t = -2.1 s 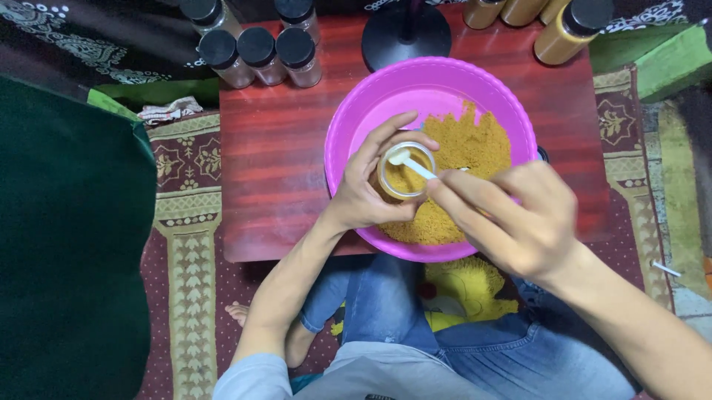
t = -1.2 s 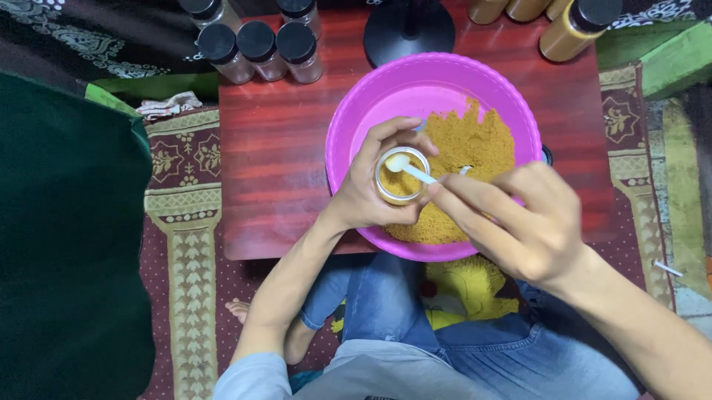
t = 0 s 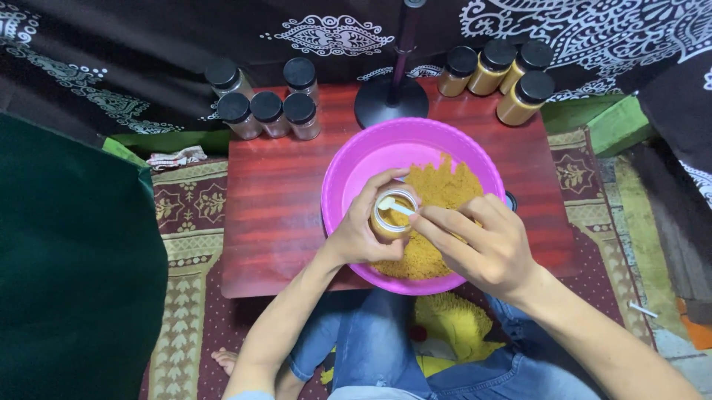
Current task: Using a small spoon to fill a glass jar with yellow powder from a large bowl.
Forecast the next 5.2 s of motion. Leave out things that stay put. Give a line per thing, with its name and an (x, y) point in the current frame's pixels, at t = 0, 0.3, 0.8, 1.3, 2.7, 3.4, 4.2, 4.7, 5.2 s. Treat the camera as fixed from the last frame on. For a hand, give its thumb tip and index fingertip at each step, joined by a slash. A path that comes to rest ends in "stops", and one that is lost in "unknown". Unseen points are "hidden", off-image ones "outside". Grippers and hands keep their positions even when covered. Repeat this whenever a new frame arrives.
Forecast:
left hand: (406, 243)/(404, 171) (419, 241)/(406, 175) (413, 242)/(408, 178) (419, 247)/(406, 172) (421, 246)/(405, 169) (417, 242)/(406, 172) (415, 239)/(403, 180) (419, 243)/(412, 173) (421, 249)/(409, 174)

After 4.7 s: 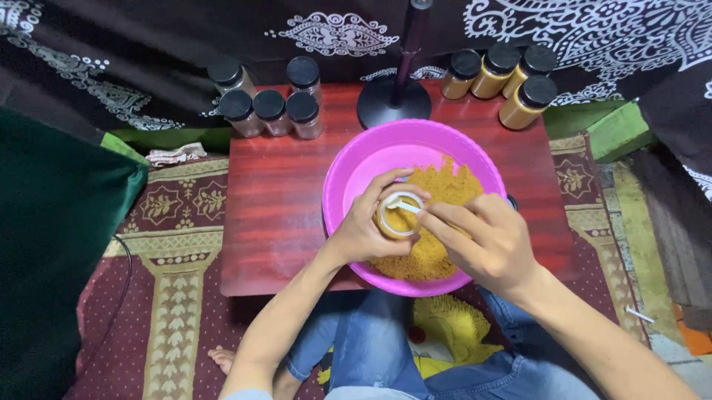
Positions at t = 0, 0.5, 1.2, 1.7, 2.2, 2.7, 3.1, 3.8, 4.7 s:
small white plastic spoon: (408, 207) (401, 212) (398, 216) (401, 221) (404, 216) (412, 206) (409, 208) stops
left hand: (420, 244)/(414, 174) (422, 250)/(411, 175) (416, 245)/(406, 178) (415, 245)/(407, 177) (413, 244)/(400, 172) (417, 244)/(413, 172) (415, 238)/(421, 181) (419, 242)/(410, 193) (418, 254)/(408, 188)
right hand: (451, 213)/(420, 214) (444, 222)/(415, 220) (437, 219)/(408, 224) (440, 217)/(409, 225) (448, 211)/(415, 218) (449, 196)/(421, 210) (446, 199)/(419, 210) (449, 203)/(414, 213) (446, 208)/(413, 215)

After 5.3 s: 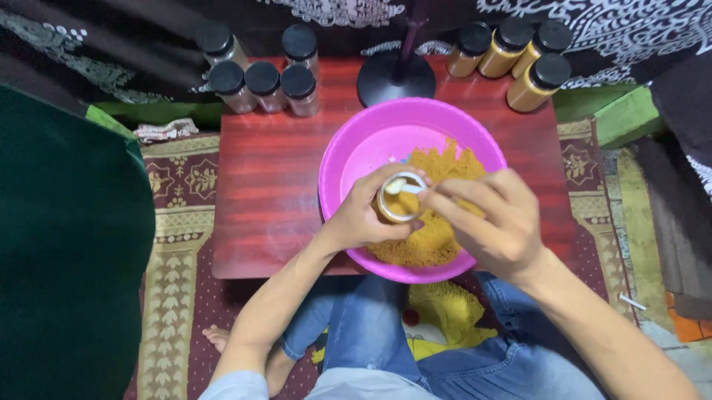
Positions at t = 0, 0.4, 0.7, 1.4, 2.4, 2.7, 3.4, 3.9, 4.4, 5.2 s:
small white plastic spoon: (411, 189) (401, 191) (404, 192) (411, 182) (414, 177) (412, 181) (414, 181) (417, 176) (416, 178) (413, 186)
left hand: (423, 229)/(422, 176) (420, 232)/(416, 179) (417, 227)/(412, 174) (423, 220)/(418, 160) (429, 217)/(418, 157) (428, 222)/(404, 167) (422, 217)/(408, 168) (430, 223)/(401, 148) (426, 216)/(416, 159) (433, 224)/(426, 163)
right hand: (453, 190)/(426, 197) (447, 190)/(412, 198) (440, 190)/(417, 200) (446, 187)/(423, 190) (432, 186)/(424, 184) (435, 189)/(427, 190) (438, 199)/(423, 180) (438, 197)/(425, 175) (432, 200)/(422, 180) (437, 191)/(421, 190)

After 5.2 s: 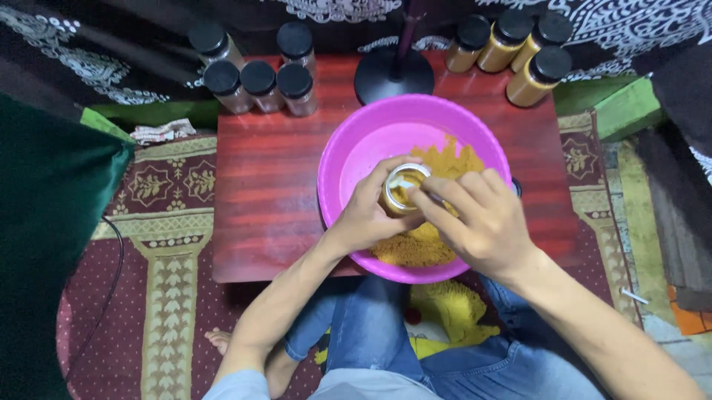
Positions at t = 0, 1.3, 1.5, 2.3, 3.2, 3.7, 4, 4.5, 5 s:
open glass jar of yellow powder: (405, 190) (401, 192) (400, 191) (402, 185) (405, 188) (403, 190) (401, 191) (386, 177) (393, 189)
small white plastic spoon: (408, 186) (411, 182) (411, 179) (414, 174) (417, 174) (415, 177) (413, 179) (464, 154) (470, 159)
left hand: (431, 222)/(421, 160) (428, 225)/(409, 158) (429, 221)/(408, 157) (426, 215)/(403, 146) (424, 208)/(407, 147) (428, 212)/(407, 162) (425, 215)/(401, 154) (414, 212)/(390, 142) (421, 224)/(404, 171)
right hand: (433, 190)/(417, 190) (421, 189)/(420, 190) (418, 187)/(424, 189) (429, 178)/(423, 183) (435, 180)/(431, 187) (431, 180)/(431, 196) (430, 180)/(426, 194) (484, 164)/(476, 152) (474, 167)/(473, 153)

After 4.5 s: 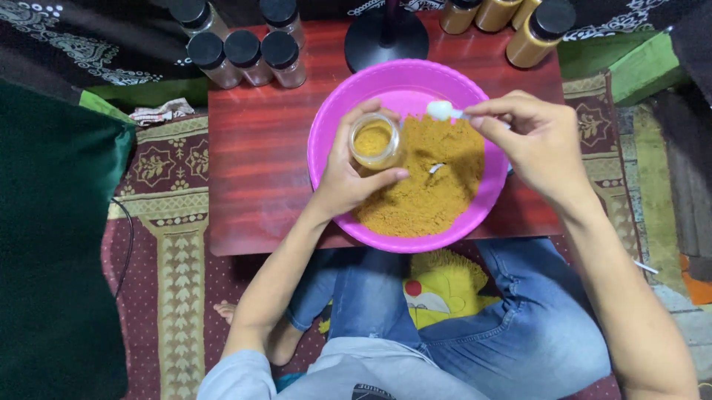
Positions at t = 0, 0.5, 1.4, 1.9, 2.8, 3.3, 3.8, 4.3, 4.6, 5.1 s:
open glass jar of yellow powder: (375, 141) (384, 154) (358, 138) (361, 142) (393, 170) (380, 153) (377, 154) (387, 168) (378, 160) (371, 151)
small white plastic spoon: (456, 113) (464, 120) (427, 165) (419, 170) (410, 155) (415, 192) (446, 159) (403, 156) (443, 131) (424, 178)
left hand: (405, 178)/(378, 103) (414, 191)/(395, 135) (393, 166)/(358, 110) (399, 175)/(361, 116) (410, 204)/(398, 139) (408, 184)/(373, 130) (392, 184)/(377, 122) (399, 197)/(390, 136) (399, 187)/(382, 131) (384, 182)/(368, 118)
right hand: (477, 124)/(469, 111) (468, 129)/(467, 113) (437, 163)/(428, 145) (427, 170)/(418, 160) (434, 151)/(430, 131) (423, 186)/(416, 185) (456, 150)/(455, 137) (427, 150)/(423, 137) (464, 118)/(472, 107) (435, 170)/(432, 163)

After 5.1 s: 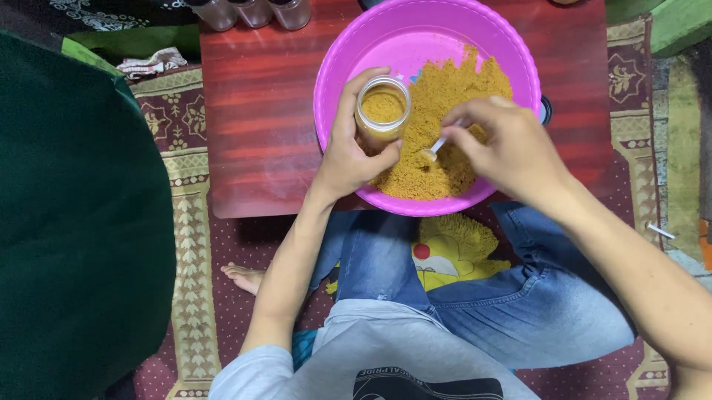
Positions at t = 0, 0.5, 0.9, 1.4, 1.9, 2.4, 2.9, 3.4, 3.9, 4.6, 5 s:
open glass jar of yellow powder: (382, 111) (399, 130) (391, 123) (380, 105) (405, 131) (375, 109) (392, 115) (406, 128) (400, 117) (407, 129) (401, 126)
small white plastic spoon: (439, 143) (419, 129) (474, 97) (460, 136) (422, 129) (438, 156) (481, 121) (447, 109) (440, 164) (464, 105) (486, 96)
left hand: (395, 147)/(380, 72) (409, 163)/(406, 95) (415, 157)/(394, 88) (401, 136)/(378, 66) (422, 162)/(414, 92) (405, 131)/(372, 72) (423, 143)/(392, 78) (430, 158)/(411, 93) (421, 149)/(402, 78) (428, 159)/(415, 94) (424, 157)/(411, 88)
right hand: (453, 134)/(449, 125) (446, 121)/(442, 107) (498, 82)/(501, 71) (474, 127)/(469, 114) (449, 130)/(444, 115) (454, 153)/(444, 144) (500, 111)/(500, 97) (476, 101)/(478, 92) (446, 165)/(440, 159) (498, 95)/(512, 83) (513, 84)/(530, 70)

